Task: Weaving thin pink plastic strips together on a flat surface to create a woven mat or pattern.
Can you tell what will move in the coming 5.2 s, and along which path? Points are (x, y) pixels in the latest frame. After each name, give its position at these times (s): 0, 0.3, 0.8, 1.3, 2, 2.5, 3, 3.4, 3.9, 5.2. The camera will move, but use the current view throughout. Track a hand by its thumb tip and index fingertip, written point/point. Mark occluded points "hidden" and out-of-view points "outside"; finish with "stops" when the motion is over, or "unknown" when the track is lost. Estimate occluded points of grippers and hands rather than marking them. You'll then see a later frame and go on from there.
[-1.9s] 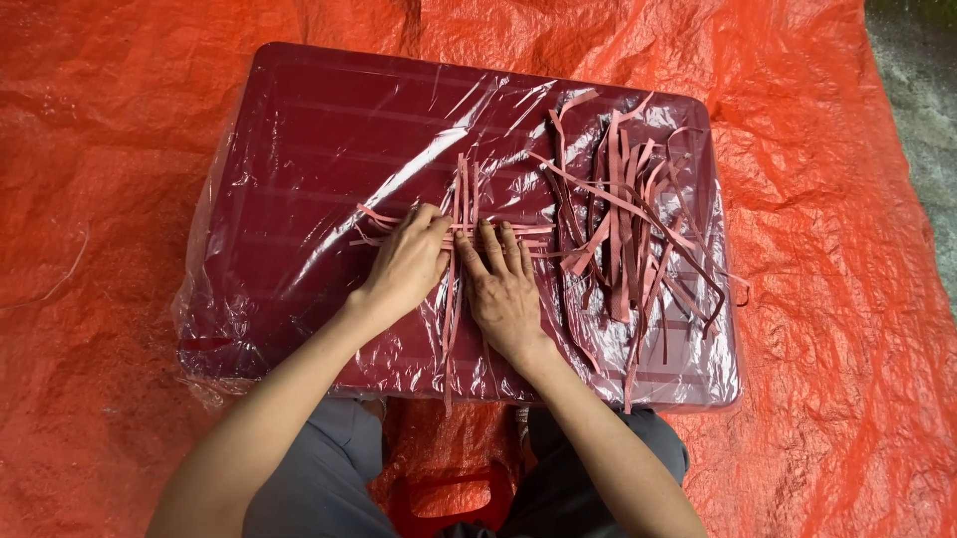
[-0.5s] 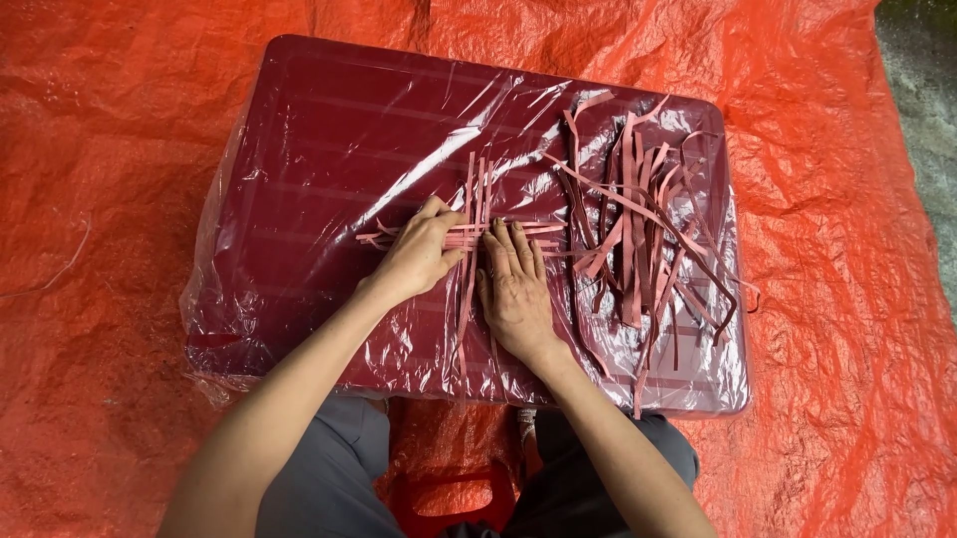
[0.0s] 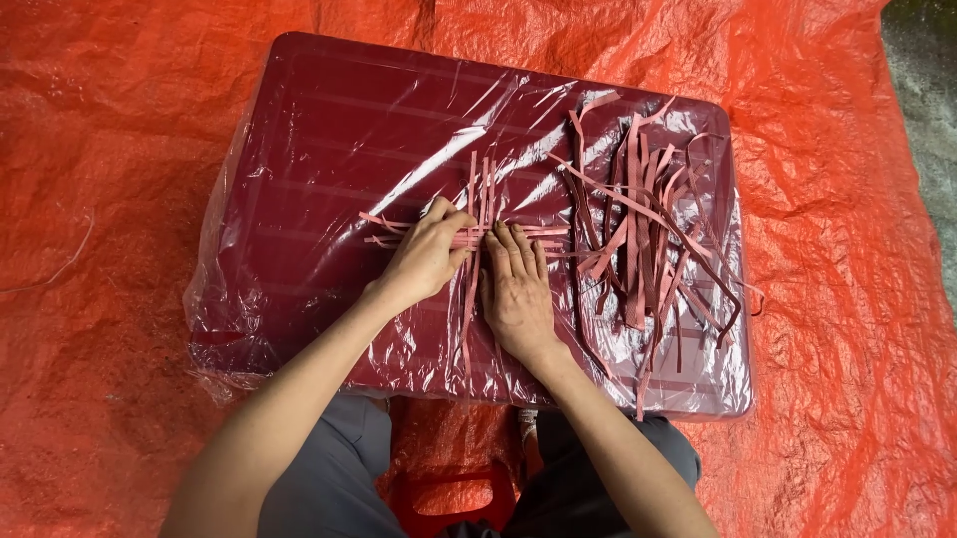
left hand: (461, 255)/(475, 227) (461, 256)/(475, 229) (463, 254)/(473, 224) (462, 255)/(467, 224) (461, 255)/(472, 231) (459, 252)/(472, 232) (460, 250)/(473, 228) (461, 249)/(472, 230) (465, 253)/(474, 228) (630, 203)/(630, 196)
right hand: (481, 283)/(488, 246) (489, 281)/(489, 240) (502, 275)/(497, 236) (512, 292)/(495, 234) (512, 278)/(490, 238) (506, 277)/(491, 237) (469, 266)/(491, 233) (473, 275)/(492, 233) (473, 275)/(480, 229) (485, 284)/(496, 285)

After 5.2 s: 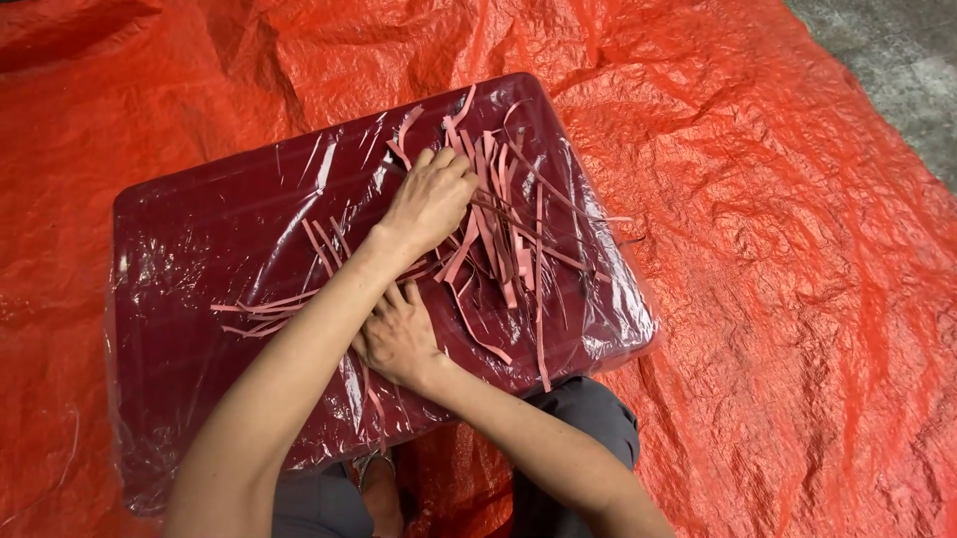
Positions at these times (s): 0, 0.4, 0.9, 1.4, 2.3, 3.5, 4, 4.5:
thin pink plastic strip: (538, 287) (538, 287) (538, 287) (543, 270) (282, 242) (278, 244) (276, 250) (279, 239)
long pink plastic strip: (501, 205) (479, 194) (504, 211) stops
left hand: (467, 200)/(462, 195) (410, 193)/(416, 187) (495, 216)/(485, 214) (556, 272)/(546, 275) (283, 254)/(288, 243) (277, 253)/(286, 241) (281, 260)/(290, 245) (282, 247)/(286, 231)
right hand: (352, 336)/(373, 330) (354, 328)/(349, 294) (348, 346)/(337, 301) (354, 329)/(344, 287) stops

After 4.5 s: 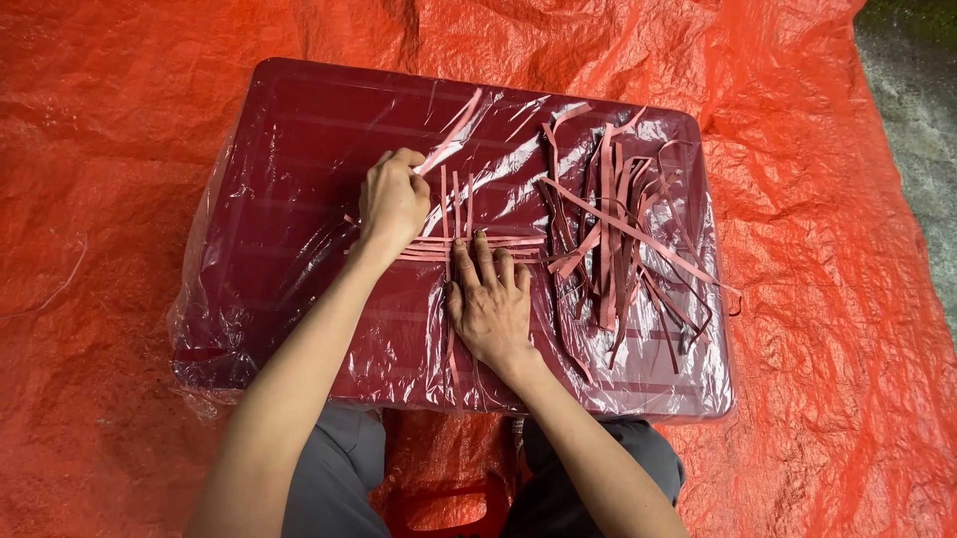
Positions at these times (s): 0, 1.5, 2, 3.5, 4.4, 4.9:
thin pink plastic strip: (416, 172) (444, 191) (444, 196) (452, 220) (438, 229) (436, 234)
left hand: (415, 181)/(422, 167) (425, 195)/(442, 192) (424, 201)/(436, 195) (453, 242)/(460, 222) (439, 255)/(455, 242) (425, 256)/(431, 240)

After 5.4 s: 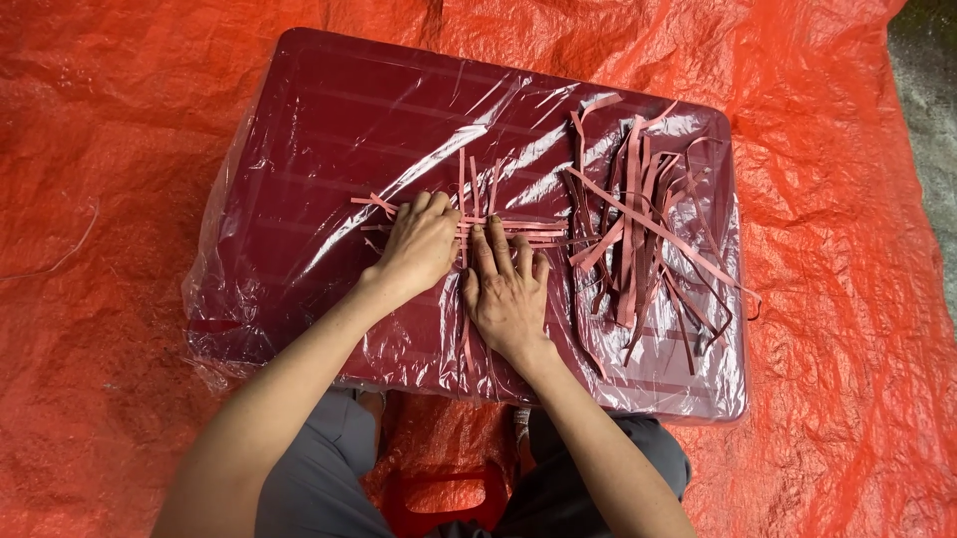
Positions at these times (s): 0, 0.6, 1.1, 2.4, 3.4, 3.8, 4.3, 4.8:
right hand: (474, 277)/(477, 230) (473, 275)/(480, 226) (474, 277)/(483, 228) (470, 252)/(499, 215) (475, 256)/(481, 219) (474, 257)/(501, 212) (473, 254)/(495, 215) (473, 256)/(493, 214)

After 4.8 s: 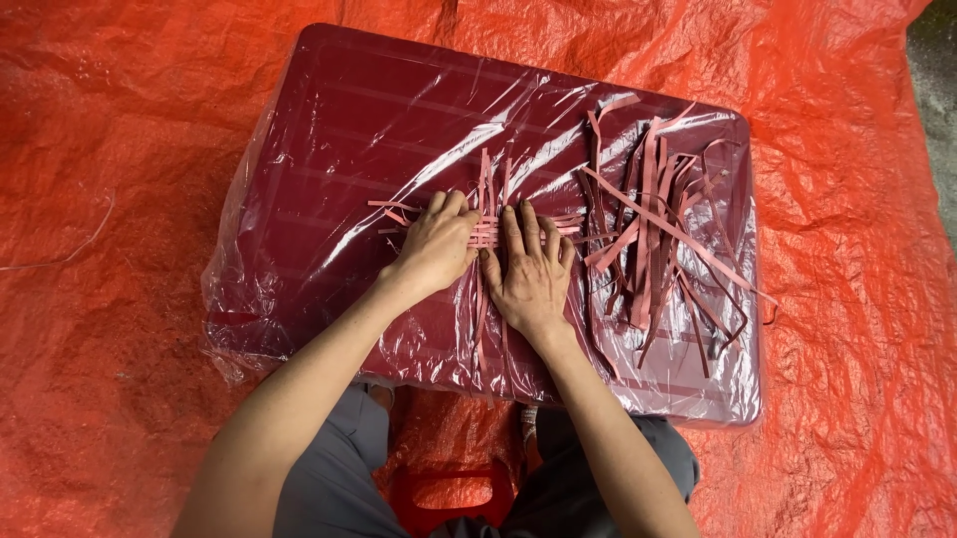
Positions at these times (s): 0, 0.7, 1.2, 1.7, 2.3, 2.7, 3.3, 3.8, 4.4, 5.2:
left hand: (468, 257)/(473, 224) (471, 254)/(476, 222) (474, 243)/(477, 213) (467, 242)/(480, 219) (471, 254)/(494, 223) (473, 255)/(497, 223) (402, 212)/(375, 197) (407, 231)/(403, 227) (489, 206)/(497, 163) (623, 245)/(617, 231)
right hand: (486, 252)/(508, 211) (487, 251)/(511, 210) (529, 265)/(524, 231) (486, 279)/(493, 235) (486, 281)/(492, 237) (483, 281)/(492, 236) (481, 277)/(488, 232) (484, 276)/(491, 231) (488, 278)/(497, 232) (490, 291)/(498, 238)

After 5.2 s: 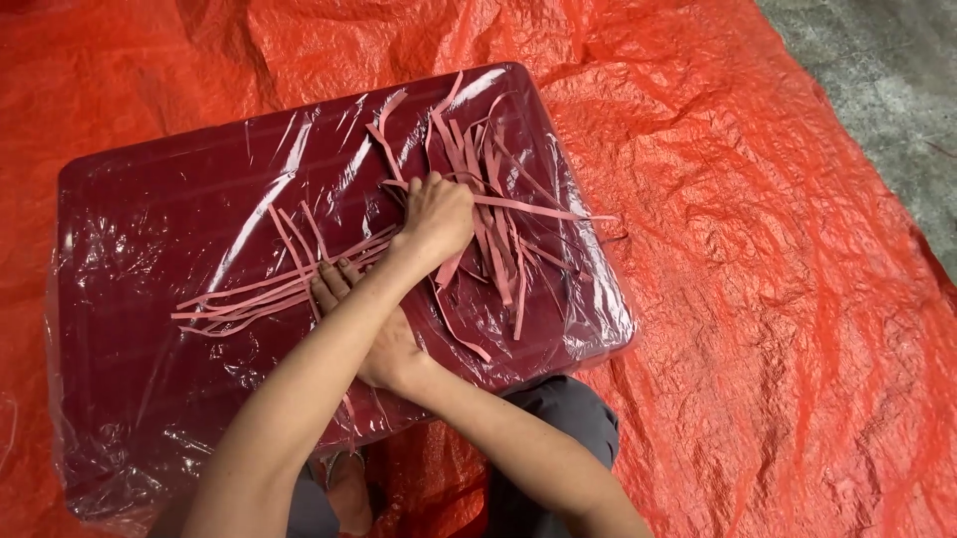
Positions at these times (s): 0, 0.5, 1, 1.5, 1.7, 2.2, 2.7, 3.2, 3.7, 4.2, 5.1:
long pink plastic strip: (501, 202) (494, 211) (456, 198) (445, 192) stops
thin pink plastic strip: hidden hidden hidden hidden (506, 195) (496, 179) (230, 213) (283, 240) (272, 213) (279, 219) (284, 225)
left hand: (465, 231)/(454, 220) (505, 208)/(512, 206) (512, 217)/(518, 222) (513, 212)/(522, 223) (499, 211)/(502, 220) (507, 177)/(503, 172) (218, 241)/(236, 214) (286, 258)/(290, 232) (267, 230)/(268, 210) (285, 244)/(276, 219) (272, 235)/(289, 225)
right hand: (326, 342)/(313, 289) (319, 340)/(316, 291) (322, 339)/(314, 291) (323, 342)/(319, 295) (322, 343)/(320, 299) (327, 346)/(329, 310) (326, 327)/(315, 281) stops

